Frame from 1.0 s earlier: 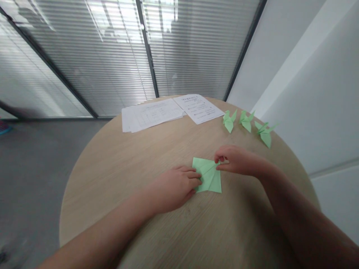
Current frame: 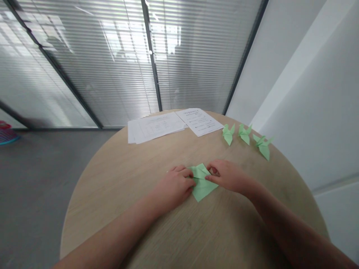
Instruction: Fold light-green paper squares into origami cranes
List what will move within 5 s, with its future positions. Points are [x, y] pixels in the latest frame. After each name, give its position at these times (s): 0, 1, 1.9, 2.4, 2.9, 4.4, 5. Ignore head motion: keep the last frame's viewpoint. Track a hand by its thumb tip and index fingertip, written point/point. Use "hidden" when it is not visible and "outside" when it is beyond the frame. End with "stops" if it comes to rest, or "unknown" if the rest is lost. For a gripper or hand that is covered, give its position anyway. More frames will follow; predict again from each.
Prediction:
partly folded light-green paper: [201, 182] [194, 159] [189, 168] [188, 175] [187, 172] [199, 184] [197, 181]
left hand: [191, 188]/[192, 191] [189, 165]/[181, 146] [189, 164]/[190, 162] [190, 165]/[192, 166] [191, 166]/[192, 165] [193, 184]/[200, 182] [189, 183]/[197, 180]
right hand: [208, 176]/[210, 175] [207, 168]/[202, 167] [198, 164]/[204, 164] [196, 173]/[194, 173] [196, 168]/[196, 160] [207, 175]/[203, 173] [209, 188]/[206, 188]

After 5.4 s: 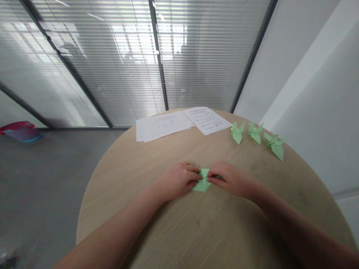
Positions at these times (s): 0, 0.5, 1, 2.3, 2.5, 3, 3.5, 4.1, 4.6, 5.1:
left hand: [197, 183]/[203, 185] [196, 183]/[206, 188] [196, 186]/[206, 191] [204, 182]/[207, 183] [202, 180]/[205, 182] [199, 178]/[207, 179] [199, 179]/[205, 180] [200, 179]/[203, 181] stops
right hand: [208, 180]/[208, 184] [205, 180]/[203, 178] [218, 173]/[217, 173] [217, 181]/[214, 185] [218, 184]/[213, 188] [214, 186]/[213, 189] [214, 182]/[211, 186] stops

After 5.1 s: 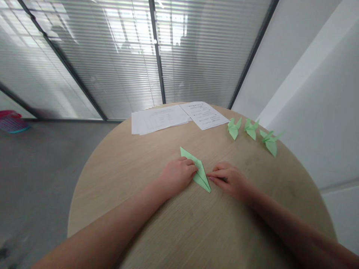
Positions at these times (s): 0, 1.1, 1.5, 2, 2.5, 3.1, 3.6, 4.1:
partly folded light-green paper: [197, 170] [198, 170] [198, 169] [198, 170] [198, 171] [191, 177] [190, 179] [183, 183]
left hand: [195, 172]/[196, 174] [195, 173]/[195, 172] [195, 172]/[195, 171] [194, 172]/[196, 168] [196, 173]/[195, 174] [191, 178]/[196, 171] [189, 179]/[190, 178] [187, 181]/[189, 176]
right hand: [210, 177]/[205, 179] [211, 180]/[207, 184] [211, 185]/[208, 187] [213, 190]/[212, 194] [208, 189]/[210, 187] [208, 184]/[208, 184] [206, 181]/[203, 179] [205, 178]/[203, 176]

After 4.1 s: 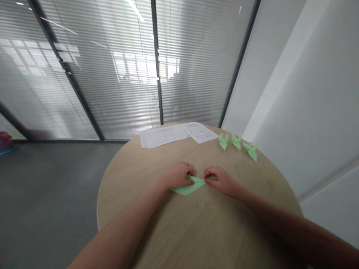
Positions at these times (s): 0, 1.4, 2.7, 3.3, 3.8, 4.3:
partly folded light-green paper: [188, 186] [201, 192] [215, 205] [218, 200] [217, 200] [213, 199]
left hand: [191, 183]/[193, 179] [205, 168]/[203, 170] [203, 172]/[207, 172] [208, 177]/[207, 176] [205, 173]/[202, 175] [206, 173]/[204, 180]
right hand: [206, 180]/[204, 180] [205, 169]/[199, 179] [203, 178]/[202, 192] [201, 181]/[198, 190] [200, 182]/[209, 191] [200, 179]/[207, 191]

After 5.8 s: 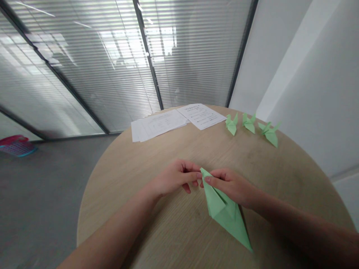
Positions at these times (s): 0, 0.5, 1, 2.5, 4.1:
partly folded light-green paper: [223, 206] [222, 206] [222, 202] [219, 194] [210, 169]
left hand: [204, 177]/[206, 180] [205, 175]/[204, 182] [203, 166]/[202, 176] [215, 177]/[208, 191] [201, 165]/[199, 170]
right hand: [202, 180]/[211, 191] [202, 181]/[213, 191] [204, 174]/[213, 186] [210, 163]/[206, 164] [211, 159]/[206, 166]

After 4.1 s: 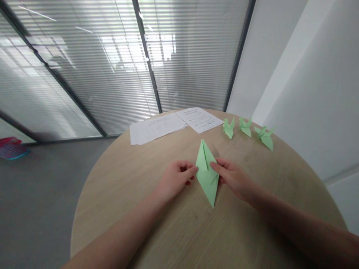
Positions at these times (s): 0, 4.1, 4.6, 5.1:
partly folded light-green paper: [208, 172] [187, 145] [200, 153] [195, 167]
left hand: [199, 168]/[197, 173] [177, 150]/[178, 150] [193, 159]/[193, 160] [193, 163]/[191, 151]

